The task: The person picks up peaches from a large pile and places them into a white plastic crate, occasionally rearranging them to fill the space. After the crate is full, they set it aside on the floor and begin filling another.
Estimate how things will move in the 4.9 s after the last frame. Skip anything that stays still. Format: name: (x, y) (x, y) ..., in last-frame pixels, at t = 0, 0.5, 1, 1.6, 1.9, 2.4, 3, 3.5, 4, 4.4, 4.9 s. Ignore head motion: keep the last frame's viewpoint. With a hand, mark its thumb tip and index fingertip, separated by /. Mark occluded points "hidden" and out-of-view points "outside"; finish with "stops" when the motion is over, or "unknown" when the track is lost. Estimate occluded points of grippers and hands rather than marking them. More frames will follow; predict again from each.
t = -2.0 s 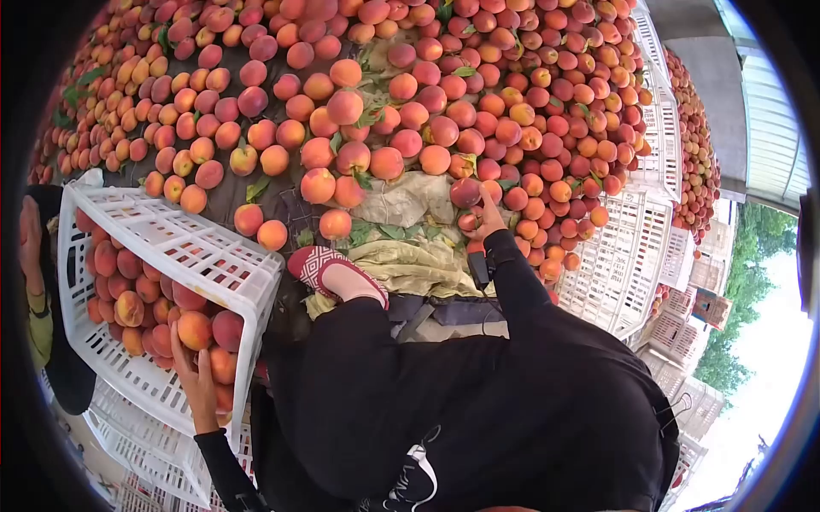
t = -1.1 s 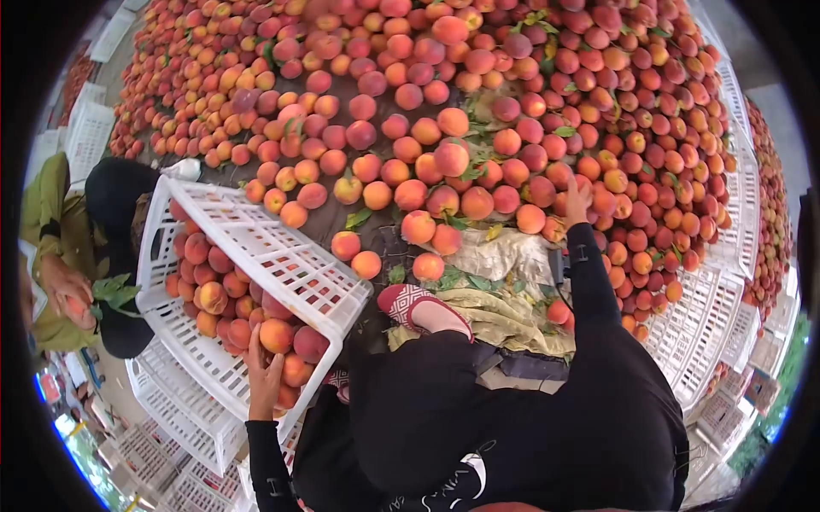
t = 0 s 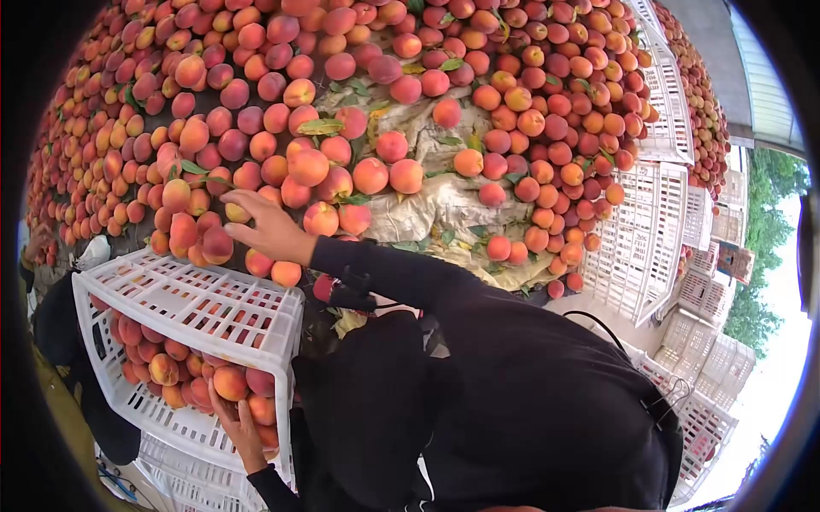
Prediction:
orange peach: (468, 163) (468, 163) (353, 143) hidden hidden hidden hidden hidden hidden hidden hidden
red-orange peach: hidden hidden hidden (533, 236) (515, 221) (472, 224) hidden hidden hidden hidden hidden
coral red peach: hidden hidden hidden hidden hidden hidden hidden (540, 246) (478, 266) hidden hidden
right hand: (229, 235)/(224, 201) (456, 172)/(481, 152) (355, 143)/(355, 146) (519, 239)/(532, 219) (508, 217)/(521, 213) (485, 214)/(464, 221) (542, 235)/(558, 219) (543, 231)/(539, 228) (483, 240)/(482, 243) (465, 203)/(477, 183) (496, 189)/(496, 184)

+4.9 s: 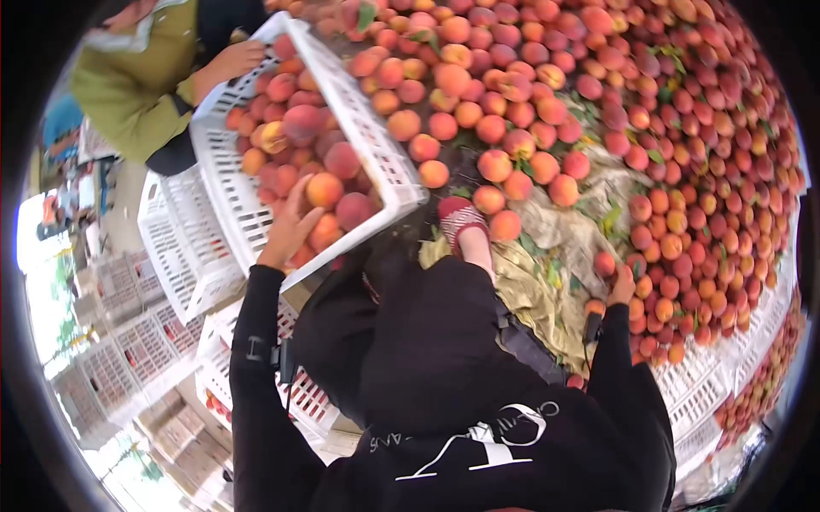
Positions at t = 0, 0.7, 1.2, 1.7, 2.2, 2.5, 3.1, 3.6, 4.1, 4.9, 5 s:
red peach: (605, 264) (340, 135) (357, 158) (368, 173) (363, 180) (353, 172) (343, 183) stops
pink-red peach: hidden (299, 132) (299, 132) (299, 132) (299, 132) (299, 132) (294, 135) (303, 145) (333, 142) stops
left hand: (320, 211)/(310, 177) (320, 217)/(301, 187) (324, 218)/(298, 183) (326, 214)/(299, 181) (338, 204)/(335, 171) (336, 198)/(338, 168) (339, 207)/(333, 172) stops
right hand: (610, 269)/(613, 266) (315, 151)/(324, 112) (322, 176)/(313, 153) (375, 190)/(339, 162) (367, 187)/(329, 159) (342, 220)/(333, 205) (290, 141)/(287, 111) (309, 166)/(303, 130) (326, 153)/(326, 126) (282, 118)/(253, 110) (285, 121)/(257, 110)

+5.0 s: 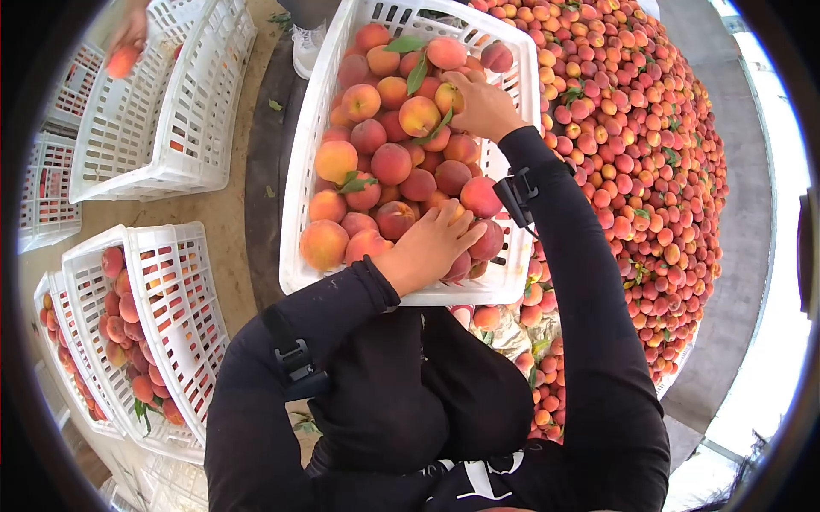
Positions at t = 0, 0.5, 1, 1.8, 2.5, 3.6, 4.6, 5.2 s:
yellow-red peach with a leaf: (450, 99) (433, 191) (429, 215) stops
yellow and red peach: (419, 116) (419, 116) (419, 116) (427, 115) (401, 116) (328, 199) hidden hidden
left hand: (455, 251)/(482, 224) (398, 197)/(408, 181) (419, 242)/(423, 190) (425, 132)/(435, 104) (405, 247)/(414, 185) (411, 259)/(426, 207) (402, 258)/(426, 204) (396, 254)/(425, 202)
right hand: (455, 119)/(444, 77) (434, 200)/(439, 162) (445, 239)/(442, 176) (433, 243)/(431, 188) (436, 240)/(433, 181) (339, 197)/(327, 176) (580, 142)/(572, 126) (531, 283)/(511, 283)

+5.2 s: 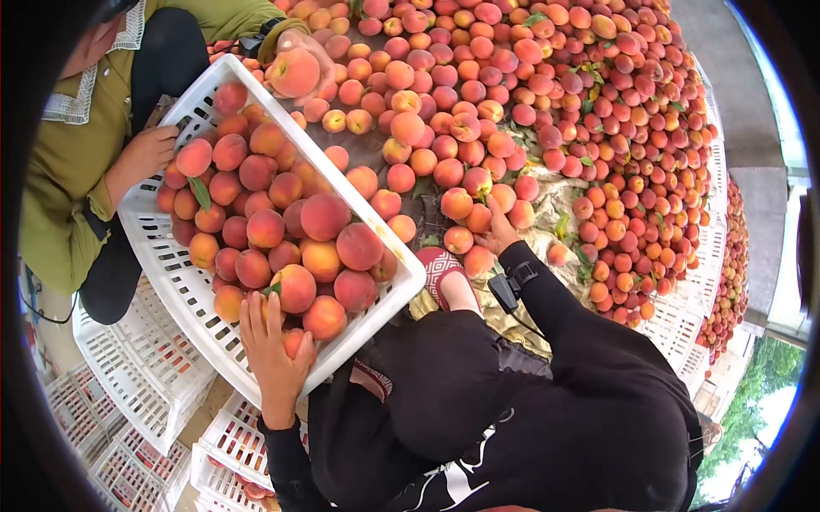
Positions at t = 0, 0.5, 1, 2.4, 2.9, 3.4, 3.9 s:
large orange peach: hidden hidden hidden (201, 273) (220, 246) (222, 304) (208, 252)
left hand: (301, 337)/(270, 295) (305, 338)/(272, 296) (302, 334)/(273, 294) (311, 337)/(276, 306) (307, 337)/(265, 300) (298, 354)/(253, 313) (270, 310)/(205, 277)
right hand: (489, 192)/(478, 203) (418, 109)/(388, 120) (503, 246)/(498, 252) (227, 341)/(226, 326) (238, 254)/(207, 242) (231, 301)/(207, 290) (224, 254)/(196, 238)

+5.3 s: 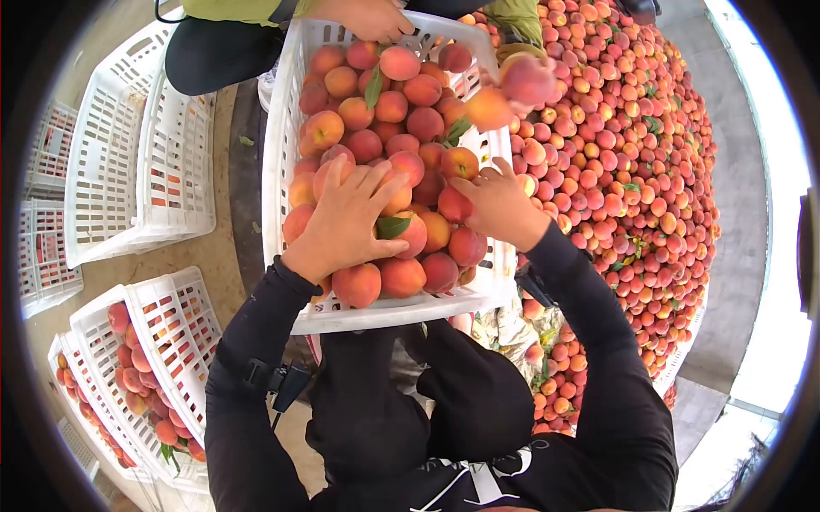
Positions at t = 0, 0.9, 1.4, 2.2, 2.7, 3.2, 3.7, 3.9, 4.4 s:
large dusky red peach: hidden (331, 87) (351, 82) (323, 91) (318, 91) (300, 142) hidden hidden hidden
yellow-orange peach: hidden hidden hidden hidden (414, 103) (414, 103) (414, 103) (414, 103) (372, 132)
left hand: (400, 242)/(407, 174) (405, 242)/(406, 174) (407, 238)/(404, 176) (403, 245)/(404, 176) (406, 244)/(391, 169) (403, 245)/(393, 176) (328, 167)/(324, 134) (335, 167)/(323, 125) (331, 168)/(318, 133)
right hand: (472, 211)/(458, 180) (333, 104)/(333, 63) (349, 133)/(355, 109) (441, 154)/(433, 132) (333, 107)/(321, 65) (298, 145)/(293, 120) (312, 121)/(300, 124) (333, 112)/(328, 94) (383, 151)/(360, 110)

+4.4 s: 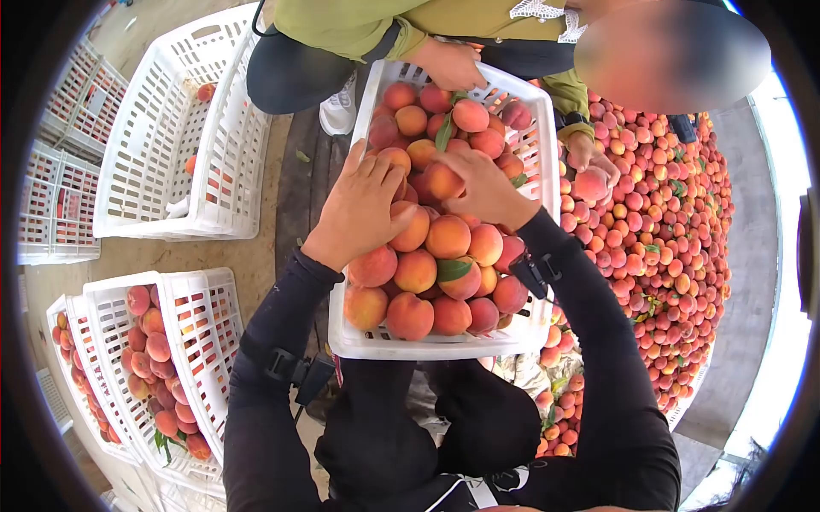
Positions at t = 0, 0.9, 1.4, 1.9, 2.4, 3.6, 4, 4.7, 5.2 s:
red peach with a yellow side: hidden hidden hidden (490, 161) (486, 158) (502, 200) (535, 211) (504, 211) (500, 209)
left hand: (408, 207)/(400, 171) (425, 211)/(442, 171) (423, 210)/(439, 171) (425, 207)/(440, 168) (458, 245)/(477, 184) (455, 238)/(472, 178) stops
right hand: (451, 198)/(436, 155) (464, 172)/(448, 151) (467, 205)/(485, 178) (458, 210)/(464, 173) (492, 172)/(492, 142) (492, 218)/(493, 181) (550, 210)/(531, 179) (498, 225)/(500, 191) (491, 205)/(486, 175)

